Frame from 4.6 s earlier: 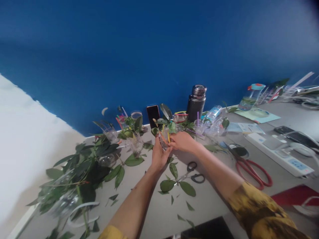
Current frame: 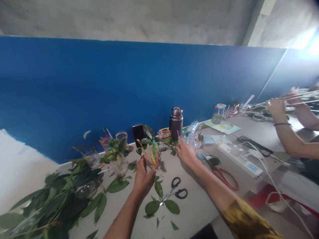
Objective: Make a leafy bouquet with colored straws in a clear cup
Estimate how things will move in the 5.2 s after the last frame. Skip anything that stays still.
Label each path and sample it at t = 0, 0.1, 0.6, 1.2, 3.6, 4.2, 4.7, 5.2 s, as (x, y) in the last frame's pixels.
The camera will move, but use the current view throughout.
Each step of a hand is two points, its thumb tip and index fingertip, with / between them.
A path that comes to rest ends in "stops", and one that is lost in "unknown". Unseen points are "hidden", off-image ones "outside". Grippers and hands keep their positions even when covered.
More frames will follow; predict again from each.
clear cup with colored straws and leaves: (153, 156) (153, 157) (151, 157) (152, 157) (154, 157) (155, 147) (155, 141) (155, 141)
left hand: (154, 167)/(146, 155) (153, 167)/(146, 155) (153, 167)/(146, 155) (153, 166)/(146, 155) (159, 163)/(154, 153) unknown
right hand: (177, 147)/(177, 138) (172, 148)/(171, 140) (159, 148)/(159, 142) (162, 157)/(168, 156) (172, 158)/(168, 162) (170, 158)/(167, 162) (164, 158)/(162, 160) (165, 175)/(159, 177)

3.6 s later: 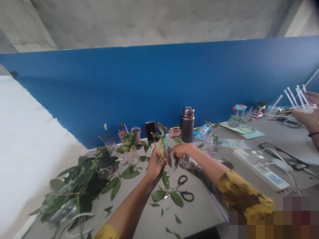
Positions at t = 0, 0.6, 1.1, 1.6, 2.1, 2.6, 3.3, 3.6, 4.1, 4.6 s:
clear cup with colored straws and leaves: (162, 151) (164, 143) (166, 137) stops
black-handled scissors: (178, 191) (178, 191) (178, 191) (178, 191) (183, 186) (165, 182) (170, 181) stops
clear plastic bottle piece with a pale straw: (188, 162) (188, 162) (185, 164) (186, 165) (186, 165) (186, 165) (186, 165) (185, 162) (187, 163) (185, 172)
single dark leaf: hidden hidden hidden hidden (166, 167) (166, 167) (166, 167) (165, 163) (137, 172) (136, 174)
right hand: (181, 156)/(176, 159) (179, 156)/(176, 159) (173, 155)/(170, 156) (172, 171)/(167, 172) (188, 183)/(183, 182) (185, 184)/(185, 189) (179, 189)/(173, 186) (191, 171)/(189, 169) (194, 171)/(193, 161) (191, 179)/(184, 161)

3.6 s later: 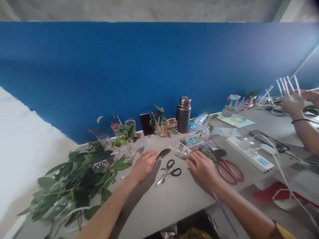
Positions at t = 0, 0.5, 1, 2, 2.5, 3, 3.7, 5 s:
clear plastic bottle piece with a pale straw: (183, 151) (184, 153) (183, 161) (88, 167) (91, 174) stops
single dark leaf: (164, 153) (134, 164) (132, 166) stops
bushy leafy sprig: (208, 155) hidden hidden hidden (204, 154) (208, 174) (222, 148) (218, 142)
long purple straw: (225, 214) (225, 214) (225, 214) (225, 214) (225, 214) (225, 214) (223, 200) (213, 193)
left hand: (155, 160)/(159, 157) (131, 171)/(131, 178) (177, 169)/(179, 154) (90, 166)/(78, 167) (87, 165)/(83, 163) (202, 169)/(203, 166) (209, 184)/(211, 171) (181, 189)/(184, 193)
right hand: (188, 160)/(186, 158) (191, 160)/(190, 151) (188, 167)/(181, 151) (189, 156)/(188, 150) (198, 134)/(195, 141) (203, 142)/(196, 147) (231, 138)/(226, 141) (222, 152)/(224, 153)

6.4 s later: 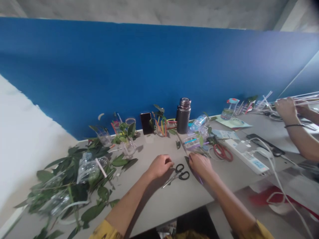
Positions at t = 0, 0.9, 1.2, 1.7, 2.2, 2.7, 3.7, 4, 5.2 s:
cut clear bottle top: hidden hidden hidden hidden hidden (197, 136) (190, 140) (173, 143) (163, 145)
long purple straw: (200, 177) (195, 169) stops
left hand: (173, 164)/(172, 166) (153, 148)/(158, 151) (154, 149)/(157, 164) (163, 155)/(164, 159) (188, 148)/(192, 144) (188, 138)/(189, 138) (178, 132)/(183, 138) (172, 146)/(173, 141) unknown
right hand: (191, 159)/(190, 160) (163, 164)/(162, 167) (196, 144)/(195, 152) (203, 133)/(204, 134) (204, 132)/(204, 134) (214, 133)/(213, 136) (203, 130)/(205, 138) (177, 130)/(176, 130) (161, 148)/(162, 146)

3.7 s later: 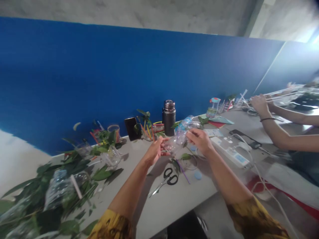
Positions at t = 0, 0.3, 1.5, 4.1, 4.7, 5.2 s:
cut clear bottle top: (175, 143) (159, 148) (150, 151) (143, 153) stops
thin white tape roll: (189, 162) (189, 162) (189, 162) (189, 162) (189, 162) (180, 148)
left hand: (164, 136)/(170, 141) (157, 152)/(160, 145) unknown
right hand: (186, 133)/(189, 139) (162, 134)/(161, 134) (148, 154)/(150, 151) (200, 153)/(203, 162) (190, 167)/(191, 168) (185, 154)/(186, 156)

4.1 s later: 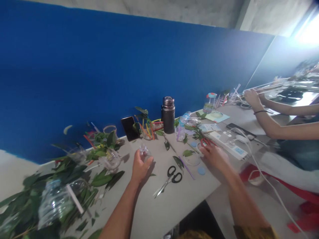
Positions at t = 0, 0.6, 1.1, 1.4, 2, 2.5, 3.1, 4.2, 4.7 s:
cut clear bottle top: (145, 153) (144, 153) (145, 154) (146, 154) (136, 154) (139, 153) (134, 155) (141, 152) (143, 152)
thin white tape roll: (192, 159) (192, 159) (184, 145) (163, 140) (149, 145) (151, 147) (147, 155) (151, 150) (151, 151)
right hand: (201, 148)/(205, 157) (193, 163)/(194, 164) (188, 151)/(189, 153) (165, 146)/(166, 147) (149, 149)/(150, 151) (149, 151)/(148, 152) (147, 153)/(144, 154) (149, 149)/(149, 152) (149, 149)/(149, 153)

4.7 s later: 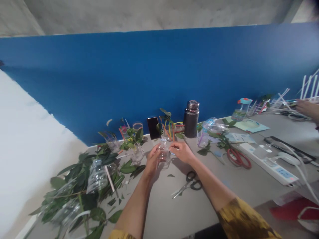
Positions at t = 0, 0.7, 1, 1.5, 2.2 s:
thin white tape roll: (172, 151) (173, 153) (174, 155) (175, 158) (173, 155)

